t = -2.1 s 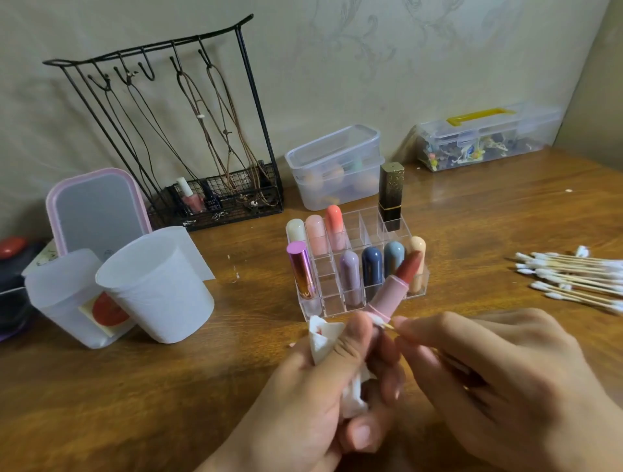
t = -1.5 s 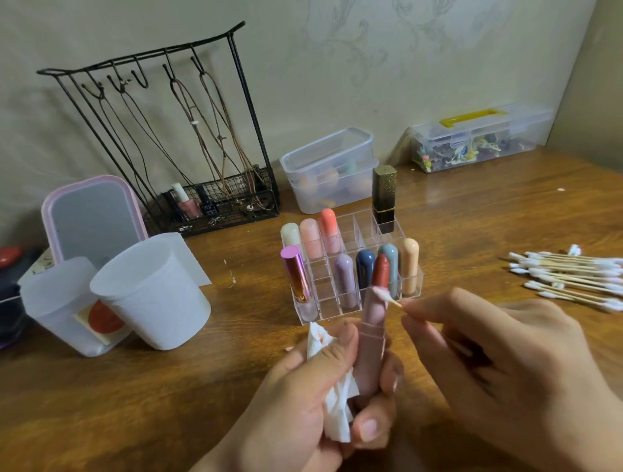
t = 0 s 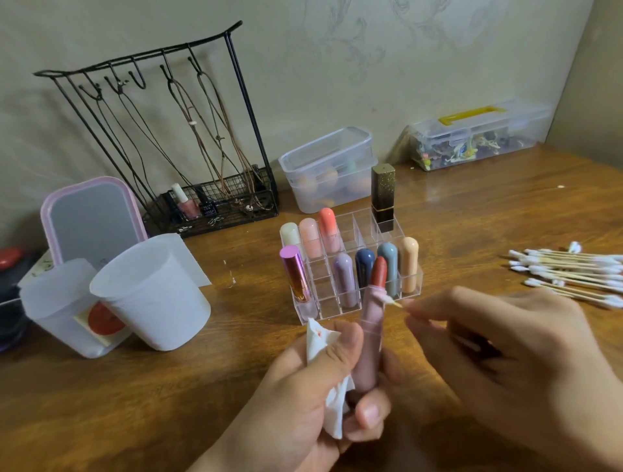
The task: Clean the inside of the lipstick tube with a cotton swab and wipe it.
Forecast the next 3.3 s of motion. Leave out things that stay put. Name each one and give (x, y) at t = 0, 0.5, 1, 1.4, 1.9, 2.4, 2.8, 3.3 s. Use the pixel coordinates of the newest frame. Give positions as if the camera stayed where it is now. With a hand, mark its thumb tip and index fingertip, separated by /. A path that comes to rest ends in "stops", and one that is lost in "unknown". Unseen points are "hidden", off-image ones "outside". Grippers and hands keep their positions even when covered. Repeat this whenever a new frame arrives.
folded white tissue: (329, 378) (326, 361) stops
left hand: (366, 330)/(387, 334) (392, 345)/(364, 337) (388, 353)/(364, 344) (388, 348)/(364, 347) (388, 353)/(358, 342) (386, 351)/(367, 344) (385, 339)/(366, 342) (381, 348)/(382, 342)

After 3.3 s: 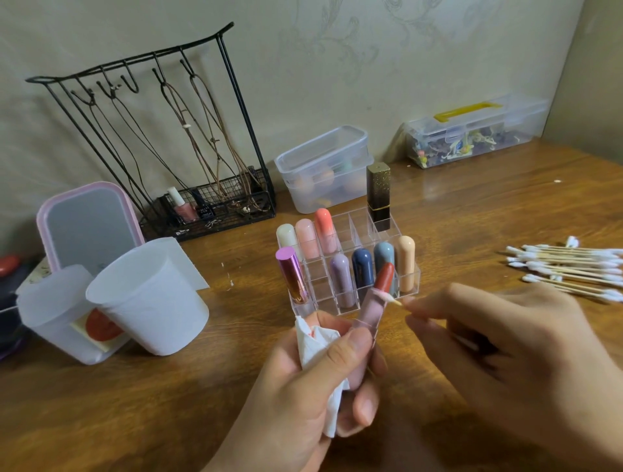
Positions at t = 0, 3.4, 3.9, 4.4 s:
pink lipstick tube with red bullet: (366, 327) (361, 345) stops
folded white tissue: (320, 362) (327, 392) stops
wooden cotton swab, pink-stained: (407, 306) (402, 314) (399, 322) (396, 332)
right hand: (409, 340)/(402, 335) (403, 334)/(395, 330) (398, 341)/(388, 333) (401, 341)/(397, 342)

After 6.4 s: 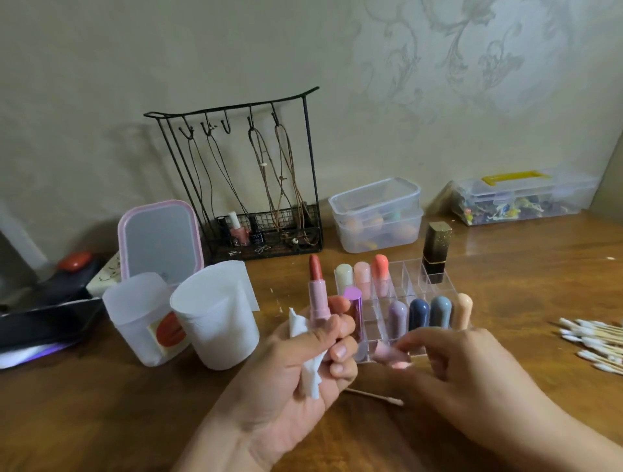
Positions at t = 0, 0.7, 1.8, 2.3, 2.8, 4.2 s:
pink lipstick tube with red bullet: (320, 311) (358, 328) (336, 323) (343, 328) stops
folded white tissue: (309, 358) (358, 385) (328, 349) (334, 352) stops
pink lipstick cap: (389, 353) (398, 341) (376, 348) (380, 355) (384, 355) (381, 350)
wooden cotton swab, pink-stained: (419, 366) (452, 360) (420, 352) (406, 374) (416, 354) (405, 372)
left hand: (351, 320)/(354, 309) (407, 332)/(413, 347) (368, 322)/(378, 339) (375, 334)/(380, 339) (375, 340)/(378, 336) (387, 334)/(380, 338)
right hand: (379, 364)/(388, 359) (407, 386)/(387, 333) (425, 354)/(428, 372) (412, 372)/(455, 409) (423, 356)/(419, 383) (407, 378)/(427, 405)

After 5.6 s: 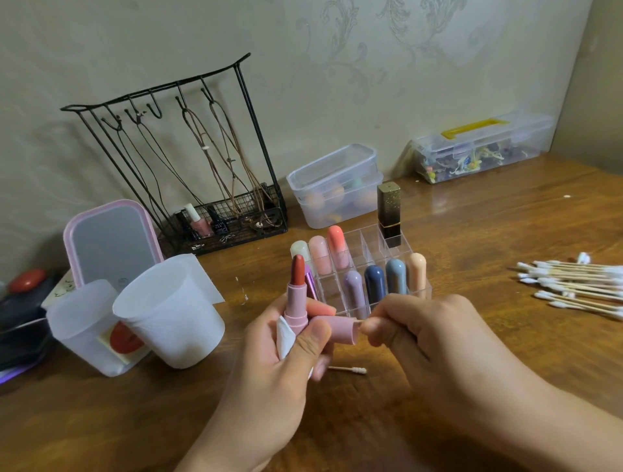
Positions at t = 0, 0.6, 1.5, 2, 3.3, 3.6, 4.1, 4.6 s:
pink lipstick tube with red bullet: (296, 310) (294, 311) (295, 312) (294, 313) (260, 293) (206, 279) (252, 293) (340, 331)
folded white tissue: (286, 339) (284, 338) (286, 342) (285, 345) (254, 328) (211, 312) (251, 327) (331, 365)
pink lipstick cap: (336, 330) (332, 332) (333, 333) (335, 330) (306, 309) (257, 280) (299, 302) (382, 342)
wooden cotton swab, pink-stained: (359, 324) (354, 338) (352, 339) (361, 322) (380, 299) (326, 367) (325, 392) hidden
left hand: (327, 318)/(329, 307) (323, 318)/(326, 307) (328, 321)/(329, 304) (330, 329)/(331, 308) (294, 297)/(306, 293) (236, 267)/(251, 265) (287, 290)/(296, 285) (371, 339)/(374, 330)
right hand: (356, 325)/(371, 346) (360, 351)/(367, 369) (359, 344)/(369, 373) (363, 326)/(368, 358) (400, 303)/(405, 345) (340, 376)/(327, 366) (396, 276)/(385, 275) (562, 287)/(562, 278)

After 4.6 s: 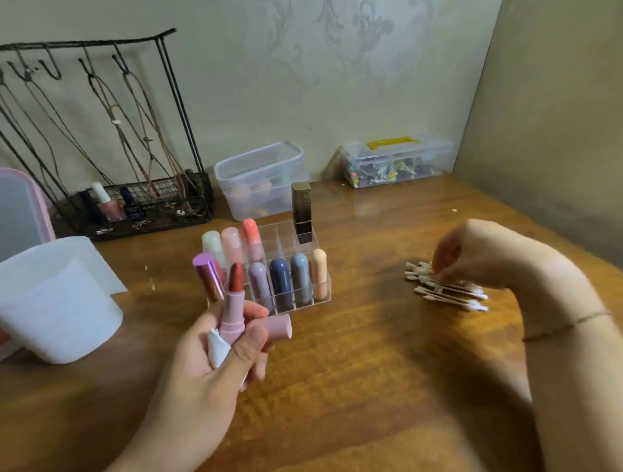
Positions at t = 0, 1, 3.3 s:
pink lipstick tube with red bullet: (233, 317) (205, 299) (201, 302)
folded white tissue: (219, 350) (203, 373) (197, 366)
pink lipstick cap: (272, 328) (235, 312) (233, 317)
left hand: (260, 325)/(267, 317) (236, 313)/(263, 307) (225, 322)/(251, 314)
right hand: (435, 284)/(435, 276) (398, 254)/(396, 259) (184, 336)/(189, 331)

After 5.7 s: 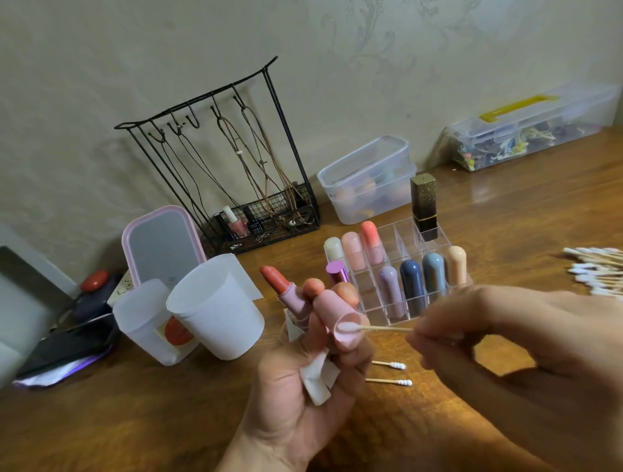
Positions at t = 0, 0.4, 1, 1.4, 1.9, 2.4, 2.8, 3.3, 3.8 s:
pink lipstick tube with red bullet: hidden (296, 304) (301, 303) (302, 288) (317, 294) (320, 295) (311, 293) (333, 307) (332, 303)
folded white tissue: hidden (313, 370) (321, 367) (323, 353) (330, 353) (331, 357) (324, 358) (328, 346) (328, 340)
pink lipstick cap: hidden (339, 315) (342, 311) (339, 306) (362, 318) (351, 310) (334, 310) (383, 327) (379, 323)
wooden cotton swab, white-tipped: hidden (394, 341) (379, 365) (403, 332) (401, 325) (400, 334) (394, 342) (408, 332) (403, 326)

